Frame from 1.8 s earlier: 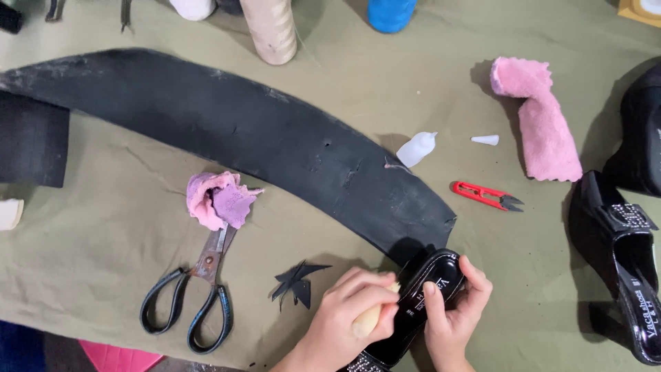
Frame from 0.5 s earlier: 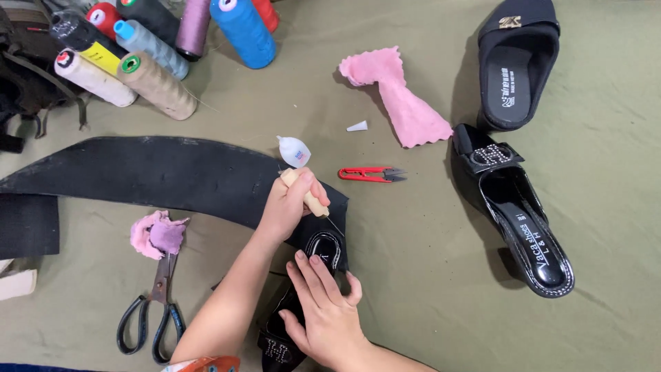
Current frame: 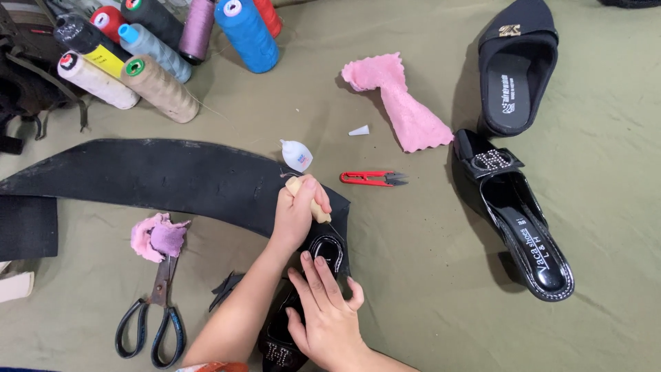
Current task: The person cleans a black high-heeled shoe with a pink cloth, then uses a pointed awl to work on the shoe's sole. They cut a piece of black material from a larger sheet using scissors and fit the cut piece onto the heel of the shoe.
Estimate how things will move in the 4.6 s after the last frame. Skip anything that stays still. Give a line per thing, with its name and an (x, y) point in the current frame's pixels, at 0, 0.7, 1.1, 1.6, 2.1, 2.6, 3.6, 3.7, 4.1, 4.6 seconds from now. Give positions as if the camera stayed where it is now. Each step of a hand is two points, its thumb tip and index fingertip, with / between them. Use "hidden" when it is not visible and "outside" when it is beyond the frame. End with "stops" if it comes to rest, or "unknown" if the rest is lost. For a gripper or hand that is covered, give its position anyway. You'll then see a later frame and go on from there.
wooden-handled awl: (315, 207) (303, 209) (292, 209) (309, 208) (305, 211) (289, 210) (281, 366) outside (345, 349) (341, 347)
glossy black heeled mule: (302, 302) (304, 299) (302, 296) (304, 294) (301, 293) (299, 295) (297, 326) (297, 326) (298, 321) (292, 329)
left hand: (313, 181)/(319, 207) (291, 185)/(306, 209) (279, 186)/(293, 208) (298, 185)/(312, 209) (294, 188)/(311, 215) (277, 191)/(296, 213) outside/(293, 361) outside (362, 349)/(355, 341) (351, 340)/(347, 334)
right hand: (292, 305)/(292, 270) (301, 297)/(292, 270) (300, 297)/(291, 270) (298, 297)/(290, 272) (296, 296)/(289, 271) (295, 296)/(288, 272) (365, 276)/(363, 266) (344, 262)/(345, 231) (328, 270)/(325, 238) (350, 259)/(323, 244)

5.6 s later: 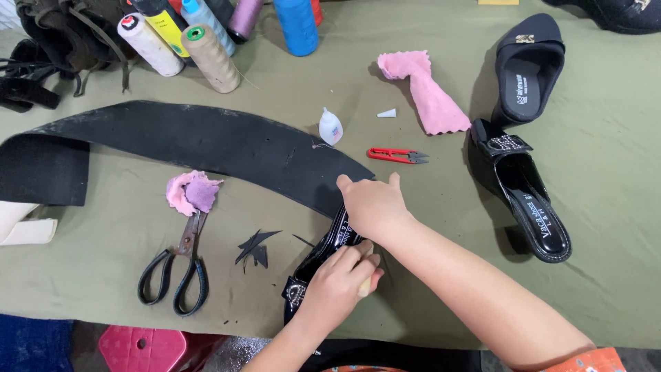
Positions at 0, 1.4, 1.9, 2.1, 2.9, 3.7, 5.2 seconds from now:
wooden-handled awl: (367, 271) (355, 286) (366, 274) (363, 281) (366, 275) (270, 327) (296, 272)
glossy black heeled mule: (322, 263) (323, 262) (322, 262) (322, 262) (323, 263) (323, 264) (412, 61)
left hand: (374, 268)/(373, 262) (363, 290)/(360, 287) (373, 270)/(369, 265) (370, 277)/(368, 274) (376, 271)/(369, 265) (267, 343)/(279, 328) (304, 292)/(311, 280)
right hand: (376, 208)/(352, 198) (376, 211)/(353, 198) (375, 210)/(354, 198) (375, 211)/(353, 197) (372, 211)/(352, 198) (355, 212)/(349, 196) (445, 82)/(463, 100)

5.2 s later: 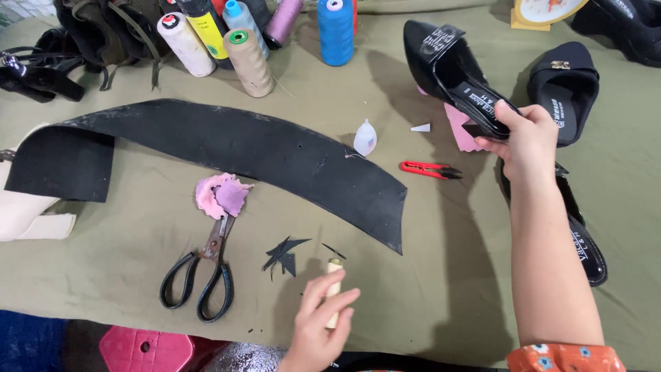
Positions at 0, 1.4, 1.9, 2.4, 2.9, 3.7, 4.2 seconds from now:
wooden-handled awl: (334, 284) (488, 239) stops
glossy black heeled mule: (458, 81) (450, 99) stops
long curved black rubber sheet: (236, 142) (236, 142) (236, 142) (239, 140) (218, 134) (225, 143) (225, 143)
left hand: (348, 306)/(357, 295) (358, 306)/(371, 286) (279, 267)/(290, 246) (60, 122)/(102, 132) (86, 125)/(45, 108) (199, 292)/(183, 272) (201, 294)/(189, 263)
right hand: (497, 103)/(514, 123) (479, 247)/(483, 223) (413, 260)/(405, 245) (390, 250)/(411, 233) (391, 248)/(401, 227) (414, 254)/(416, 232) (417, 255)/(419, 231)

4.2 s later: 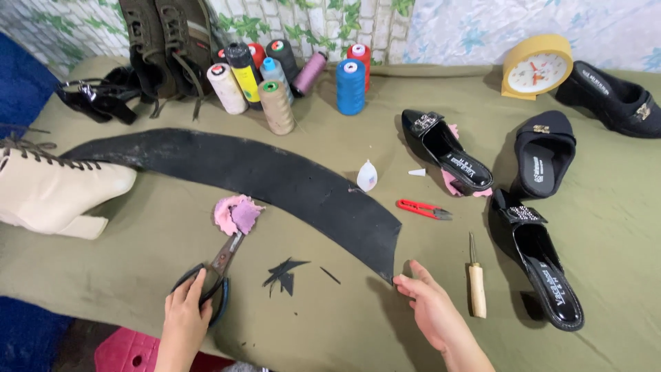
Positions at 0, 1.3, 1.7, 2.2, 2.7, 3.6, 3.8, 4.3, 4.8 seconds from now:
large black-handled scissors: (214, 274) (200, 271) (191, 262) (245, 222) (205, 245) (323, 288) (323, 285) (321, 282) (327, 278)
crumpled pink and purple cloth: (238, 215) (208, 203) (202, 211) stops
left hand: (205, 302)/(201, 271) (201, 306)/(180, 270) (205, 271)/(192, 253) (239, 242)/(228, 207) (215, 267)/(200, 229) (306, 317)/(316, 271) (301, 318)/(313, 271) (304, 308)/(316, 263) (309, 301)/(320, 259)
right hand: (402, 279)/(409, 262) (386, 263)/(383, 248) (383, 266)/(383, 245) (385, 264)/(383, 246) (374, 256)/(379, 235) (369, 249)/(375, 236) (365, 253)/(370, 240) (362, 256)/(368, 249) (359, 253)/(364, 252)

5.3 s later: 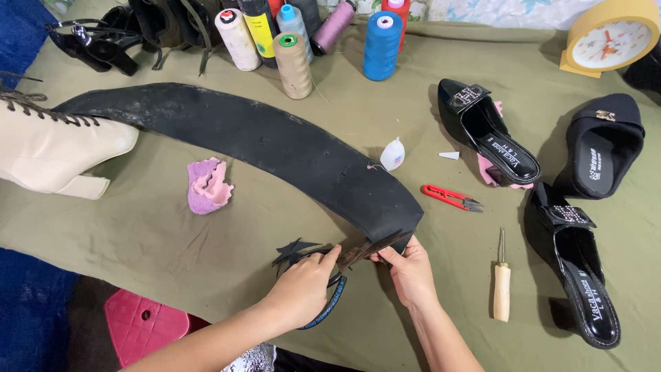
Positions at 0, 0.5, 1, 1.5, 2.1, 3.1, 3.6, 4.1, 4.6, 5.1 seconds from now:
left hand: (312, 284)/(336, 246) (314, 294)/(334, 246) (309, 288)/(333, 246) (308, 290)/(334, 247) (314, 296)/(334, 246) (308, 290)/(333, 246) (301, 286)/(330, 251) (298, 284)/(328, 261) (298, 287)/(329, 263) (310, 277)/(337, 246)

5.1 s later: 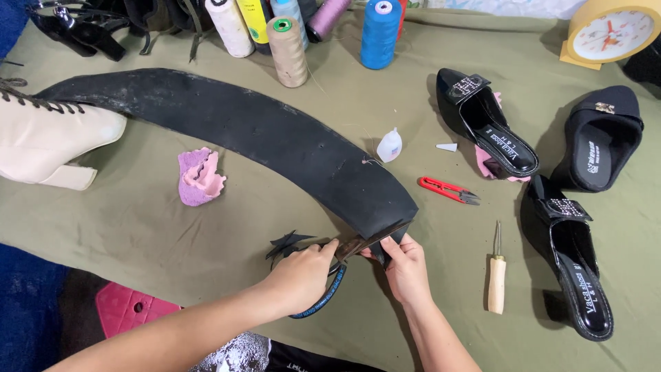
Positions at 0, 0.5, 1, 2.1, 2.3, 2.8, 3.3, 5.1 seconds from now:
long curved black rubber sheet: (255, 127) (255, 127) (255, 127) (256, 126) (256, 125) (258, 126) (258, 126) (269, 134)
large black-handled scissors: (341, 255) (338, 258) (337, 255) (335, 248) (333, 247) (341, 237) (344, 238) (231, 258)
left hand: (305, 271)/(333, 239) (299, 271)/(331, 251) (302, 271)/(331, 243) (301, 259)/(328, 239) (300, 255)/(328, 236) (312, 245)/(338, 226) (315, 242)/(343, 224) (234, 274)/(250, 256)
right hand: (382, 236)/(374, 235) (382, 237)/(375, 236) (381, 237)/(373, 238) (380, 239)/(377, 236) (380, 239)/(377, 237) (378, 240)/(378, 240) (379, 239)/(381, 240) outside

